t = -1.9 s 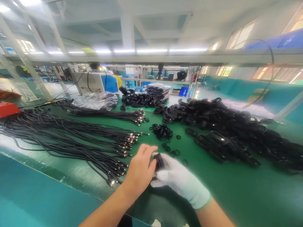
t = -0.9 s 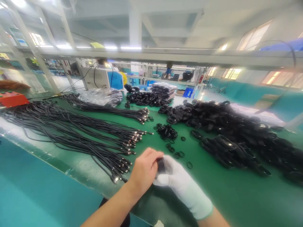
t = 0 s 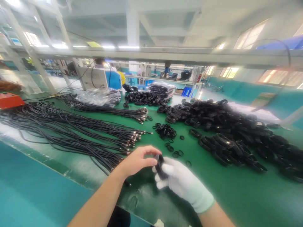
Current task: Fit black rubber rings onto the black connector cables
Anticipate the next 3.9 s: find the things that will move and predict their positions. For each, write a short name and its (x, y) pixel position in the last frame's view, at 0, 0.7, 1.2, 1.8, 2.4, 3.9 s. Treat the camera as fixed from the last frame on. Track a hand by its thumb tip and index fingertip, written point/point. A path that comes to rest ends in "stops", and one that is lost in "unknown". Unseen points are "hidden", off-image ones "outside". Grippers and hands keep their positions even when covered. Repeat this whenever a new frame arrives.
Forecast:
black connector cable: (160, 166) (187, 136) (185, 121) hidden hidden hidden
left hand: (156, 163)/(162, 156) (153, 152)/(155, 151) (153, 159)/(154, 164) (152, 162)/(154, 166) (152, 161)/(154, 165) (94, 131)/(101, 128)
right hand: (163, 165)/(155, 164) (188, 141)/(190, 131) (185, 124)/(186, 121) (184, 124)/(186, 121) (191, 116)/(192, 115) (149, 157)/(150, 152)

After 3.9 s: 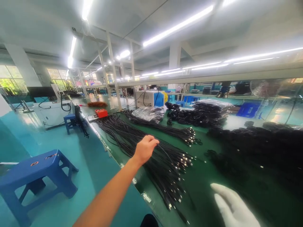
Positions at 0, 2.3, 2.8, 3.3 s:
black connector cable: (160, 147) outside outside outside
left hand: (155, 143)/(159, 142) (223, 187)/(220, 197) (247, 224)/(232, 212) (203, 198)/(202, 206)
right hand: (215, 192)/(212, 185) (282, 221)/(256, 215) outside/(224, 226) (278, 220)/(246, 200)

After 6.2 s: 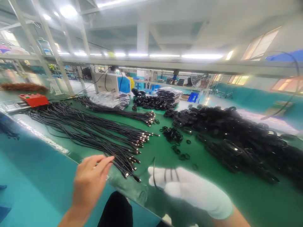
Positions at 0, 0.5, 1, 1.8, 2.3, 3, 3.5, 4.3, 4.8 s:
black connector cable: hidden (184, 178) (191, 207) (181, 178) (177, 181) (194, 176) (186, 191) (180, 197) (175, 195)
left hand: (109, 164)/(113, 160) (113, 180)/(119, 176) (186, 193)/(187, 194) (176, 191)/(175, 199) (167, 163)/(167, 169) (173, 212)/(172, 220) (173, 163)/(171, 170) (168, 174)/(165, 185) (166, 190)/(165, 193)

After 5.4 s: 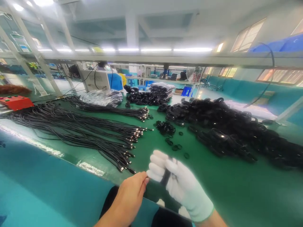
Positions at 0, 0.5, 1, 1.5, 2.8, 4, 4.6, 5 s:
black connector cable: (167, 175) (167, 171) (158, 185) (159, 199) (155, 184) (155, 190) (156, 177) (157, 168)
left hand: (147, 179)/(149, 189) (157, 180)/(153, 187) (155, 177)/(154, 177) (156, 180)/(154, 180) (151, 183)/(152, 179) (152, 182)/(162, 180) (148, 169)/(160, 170) (150, 161)/(161, 160)
right hand: (167, 161)/(160, 155) (162, 163)/(157, 157) (153, 186)/(144, 180) (159, 187)/(151, 189) (152, 201)/(147, 215) (146, 209)/outside (150, 195)/(147, 162) (149, 185)/(145, 168)

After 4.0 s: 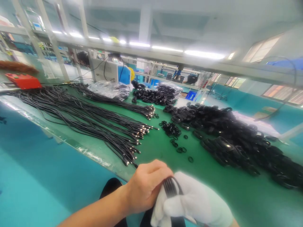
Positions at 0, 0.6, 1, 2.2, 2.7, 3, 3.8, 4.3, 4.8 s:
black connector cable: (171, 189) (171, 176) (170, 167) (173, 162) (170, 160) (171, 163) (173, 159) stops
left hand: (165, 179)/(176, 179) (162, 167)/(174, 169) (163, 159)/(174, 160) (166, 155)/(168, 155) (164, 158)/(165, 156) (163, 158)/(166, 157) (170, 173)/(168, 170) (162, 155)/(169, 151) (164, 153)/(168, 151)
right hand: (168, 206)/(160, 225) (170, 192)/(160, 160) (164, 183)/(157, 165) (169, 165)/(163, 167) (164, 169)/(160, 165) (165, 167)/(159, 164) (171, 154)/(170, 160) (167, 160)/(161, 158) (168, 161)/(160, 158)

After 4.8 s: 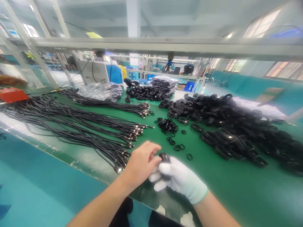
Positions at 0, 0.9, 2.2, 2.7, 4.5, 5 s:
black connector cable: (165, 164) (163, 166) (163, 190) (183, 192) (168, 161) (151, 192)
left hand: (156, 158)/(161, 154) (157, 160)/(158, 161) (88, 195)/(95, 171) (110, 162)/(111, 171) (151, 184)/(150, 191) (143, 159)/(145, 165)
right hand: (159, 167)/(152, 164) (157, 175)/(149, 167) (152, 202)/(150, 197) (178, 204)/(182, 206) (199, 126)/(196, 136) (153, 180)/(128, 185)

